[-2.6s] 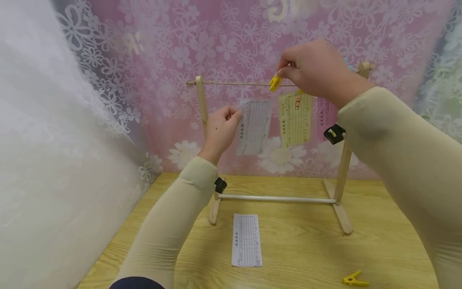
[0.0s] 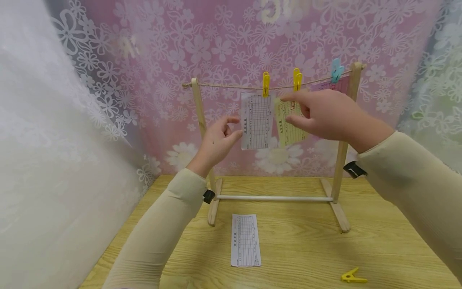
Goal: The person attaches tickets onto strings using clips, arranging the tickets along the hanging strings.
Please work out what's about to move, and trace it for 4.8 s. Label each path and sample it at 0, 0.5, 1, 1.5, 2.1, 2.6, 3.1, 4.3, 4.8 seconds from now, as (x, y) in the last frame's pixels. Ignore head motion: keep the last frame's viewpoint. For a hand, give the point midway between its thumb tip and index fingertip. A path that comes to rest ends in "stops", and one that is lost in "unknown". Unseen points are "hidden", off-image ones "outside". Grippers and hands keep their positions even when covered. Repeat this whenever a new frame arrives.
yellow clothespin: (353, 277) (353, 277) (353, 277) (353, 277) (353, 277) (353, 277) (353, 277) (350, 272) (349, 265)
left hand: (246, 126) (243, 139) (240, 154) (239, 171) (242, 194) (241, 208) (241, 220) (238, 222) (240, 216)
right hand: (287, 112) (299, 134) (311, 157) (325, 178) (341, 216) (354, 245) (357, 262) stops

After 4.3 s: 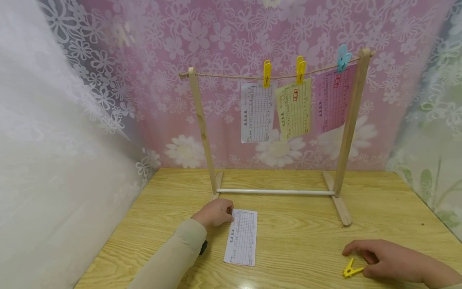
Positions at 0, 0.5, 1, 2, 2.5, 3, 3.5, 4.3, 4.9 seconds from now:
white paper ticket: (241, 237) (241, 235) (244, 231) (242, 221) (236, 215) (231, 202) (224, 187) (211, 150) hidden
yellow clothespin: (352, 270) (351, 262) (351, 253) (335, 227) (327, 211) (319, 193) (308, 168) (274, 111) hidden
left hand: (238, 217) (240, 211) (239, 207) (234, 199) (230, 193) (226, 185) (218, 169) (209, 128) unknown
right hand: (356, 260) (359, 259) (360, 248) (341, 222) (333, 206) (326, 190) (317, 164) (283, 107) unknown

